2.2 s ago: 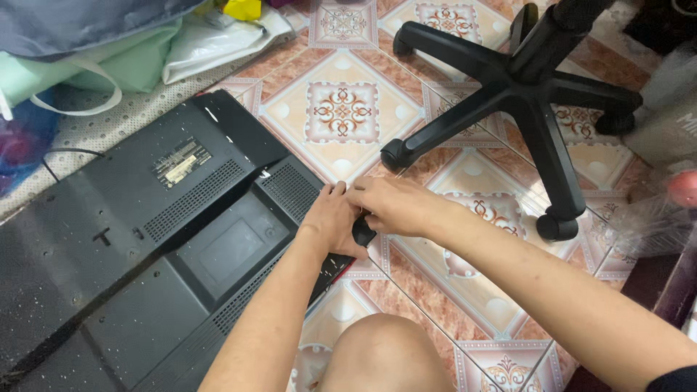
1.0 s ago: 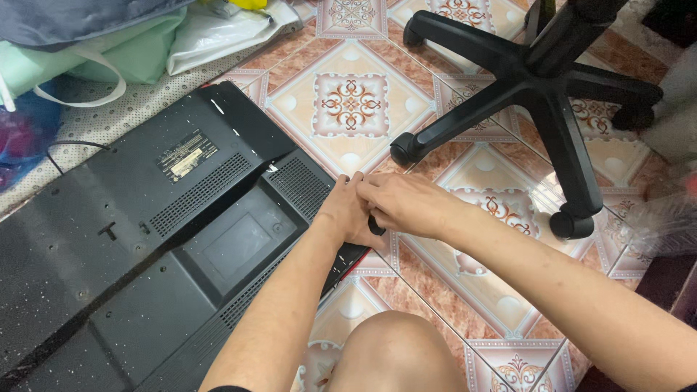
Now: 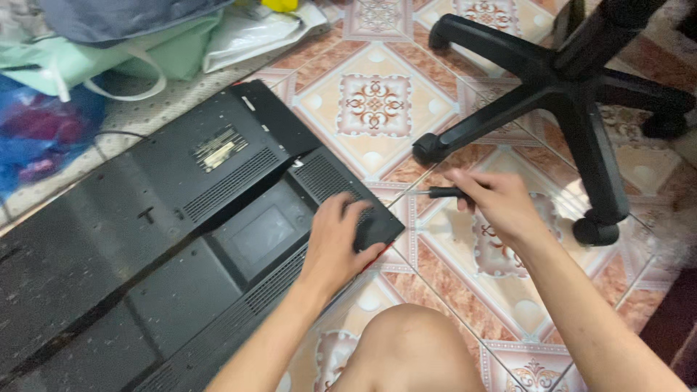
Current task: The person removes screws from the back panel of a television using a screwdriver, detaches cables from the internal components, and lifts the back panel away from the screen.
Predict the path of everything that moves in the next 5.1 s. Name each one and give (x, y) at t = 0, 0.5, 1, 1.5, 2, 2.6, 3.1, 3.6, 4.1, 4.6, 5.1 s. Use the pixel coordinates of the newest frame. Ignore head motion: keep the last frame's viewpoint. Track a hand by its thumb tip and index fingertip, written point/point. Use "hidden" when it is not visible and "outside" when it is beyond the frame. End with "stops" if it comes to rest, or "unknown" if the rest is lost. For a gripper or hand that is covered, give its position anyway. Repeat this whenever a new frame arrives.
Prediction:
black flat-screen television: (176, 246) (176, 246) (176, 246) (187, 265) (168, 278) (176, 264) stops
black-handled screwdriver: (438, 193) (435, 220) (429, 196) (409, 190) (409, 186) (232, 338) (218, 327) (276, 363) (283, 348) (284, 340) (283, 341)
left hand: (378, 263)/(371, 226) outside outside outside outside outside outside/(160, 368) outside/(180, 373) outside/(159, 391) outside outside
right hand: (444, 192)/(440, 194) (418, 241)/(415, 237) (411, 199)/(417, 197) (399, 202)/(416, 212) (396, 198)/(419, 209) (237, 356)/(244, 338) (226, 351)/(225, 335) (250, 383)/(257, 387) (261, 362)/(264, 364) stops

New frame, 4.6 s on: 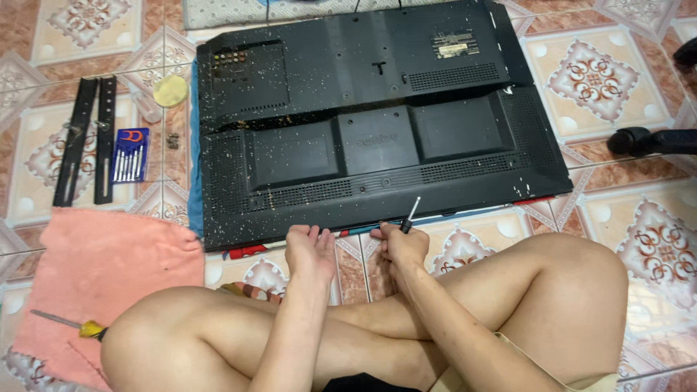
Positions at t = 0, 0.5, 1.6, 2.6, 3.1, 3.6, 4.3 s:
black-handled screwdriver: (407, 224) (408, 224) (410, 229) (320, 227) (200, 219) (194, 225) (183, 236)
left hand: (309, 229)/(307, 231) (304, 235)/(310, 240) (315, 238)/(315, 240) (195, 205)/(208, 219) (202, 203)/(222, 220) (194, 204)/(219, 220) (190, 205)/(220, 220)
right hand: (385, 227)/(382, 230) (386, 227)/(384, 232) (388, 227)/(384, 235) (312, 233)/(312, 216) (198, 228)/(197, 219) (199, 232)/(196, 226) (196, 235)/(193, 229)

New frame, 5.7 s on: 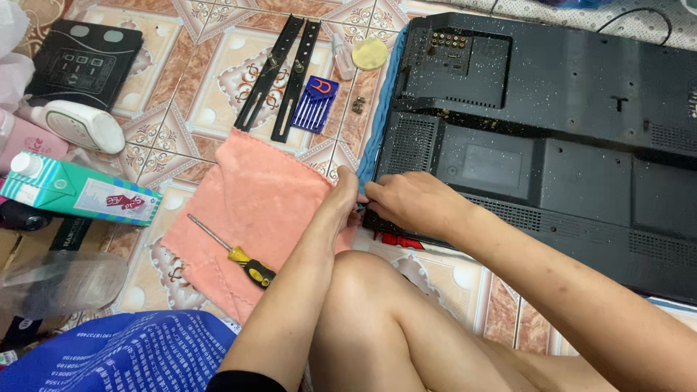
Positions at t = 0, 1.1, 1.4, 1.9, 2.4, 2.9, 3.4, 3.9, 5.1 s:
black flat-screen television: (592, 150) (592, 150) (592, 150) (592, 150) (592, 150) (596, 161) (594, 161) (606, 160) (564, 161)
black-handled screwdriver: (370, 212) (422, 230) (435, 238) (436, 240) (421, 254) (405, 257) (388, 264) (401, 256) outside
left hand: (342, 172)/(365, 198) (344, 172)/(364, 197) (345, 174)/(363, 200) (346, 174)/(364, 200) (348, 170)/(360, 195) (346, 180)/(347, 201) (355, 179)/(347, 197) (377, 184)/(362, 207) (356, 186)/(345, 205)
right hand: (378, 211)/(381, 201) (440, 231)/(420, 236) (420, 224)/(426, 250) (419, 232)/(433, 249) (405, 236)/(414, 253) (397, 239)/(384, 246) (383, 249)/(377, 244) (394, 240)/(399, 238) outside

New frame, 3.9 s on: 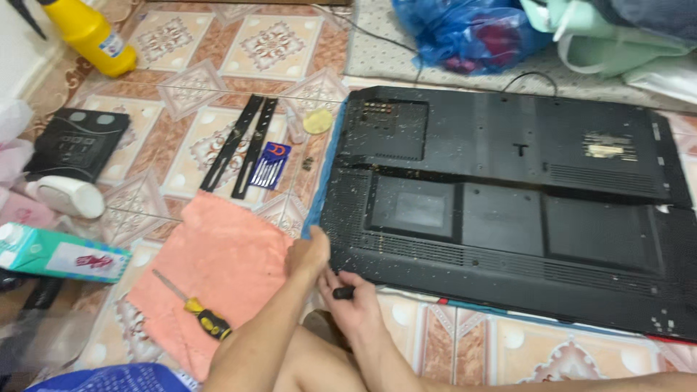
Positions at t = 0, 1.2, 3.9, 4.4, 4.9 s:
black flat-screen television: (506, 194) (503, 196) (545, 148) (528, 145) (506, 148)
black-handled screwdriver: (348, 292) outside hidden outside outside
left hand: (316, 226)/(311, 248) (306, 229)/(302, 248) (454, 237)/(453, 240) (419, 224)/(444, 230) unknown
right hand: (342, 277)/(347, 274) outside unknown

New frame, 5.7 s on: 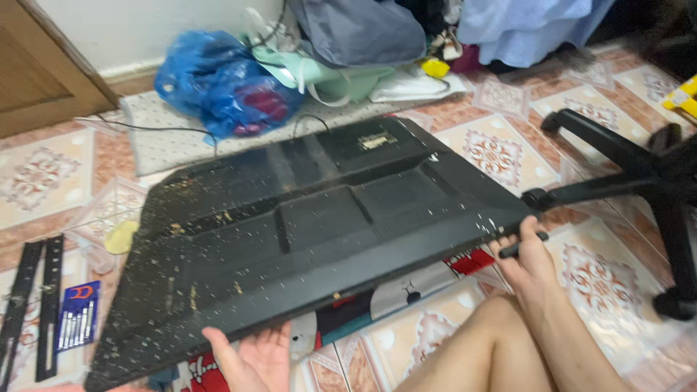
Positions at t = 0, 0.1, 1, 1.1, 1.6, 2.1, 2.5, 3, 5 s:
black flat-screen television: (318, 203) (318, 210) (324, 225) stops
black-handled screwdriver: (519, 247) (518, 253) (497, 232) (442, 248) (353, 293) (344, 268) (339, 276) (327, 292) hidden
blue precision screwdriver case: (78, 315) (78, 315) (78, 315) (78, 315) (78, 315) (78, 315) (78, 315) (78, 315) (100, 312)
left hand: (203, 333)/(250, 309) (201, 335)/(256, 322) (278, 340)/(278, 342) (290, 340)/(286, 341) (320, 320)/(313, 307) (325, 316)/(316, 304) (325, 315)/(315, 301) (325, 316)/(315, 302) (89, 293)/(87, 294)
right hand: (526, 214)/(518, 214) (524, 218)/(518, 225) (482, 223)/(482, 220) (434, 239)/(435, 245) (360, 304)/(357, 293) (334, 271)/(334, 264) (329, 280)/(329, 278) (326, 296)/(322, 291) unknown

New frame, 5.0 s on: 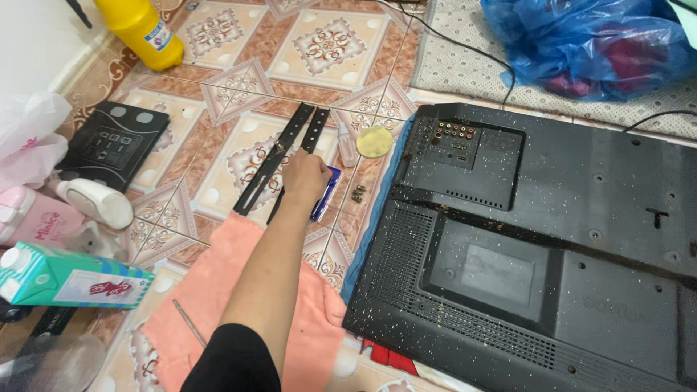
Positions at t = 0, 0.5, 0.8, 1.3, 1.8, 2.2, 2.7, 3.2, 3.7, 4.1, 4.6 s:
small silver precision screwdriver: hidden hidden hidden (546, 319) outside (636, 382) (628, 388) (619, 388) (625, 382) (591, 379) (629, 384)
left hand: (328, 173)/(326, 173) (325, 174)/(324, 176) (321, 171)/(320, 177) (500, 264)/(503, 274) (540, 355)/(530, 342) (528, 369)/(523, 355) (538, 371)/(534, 354) (548, 383)/(546, 366) (554, 390)/(550, 370) outside/(557, 374) outside/(562, 373)

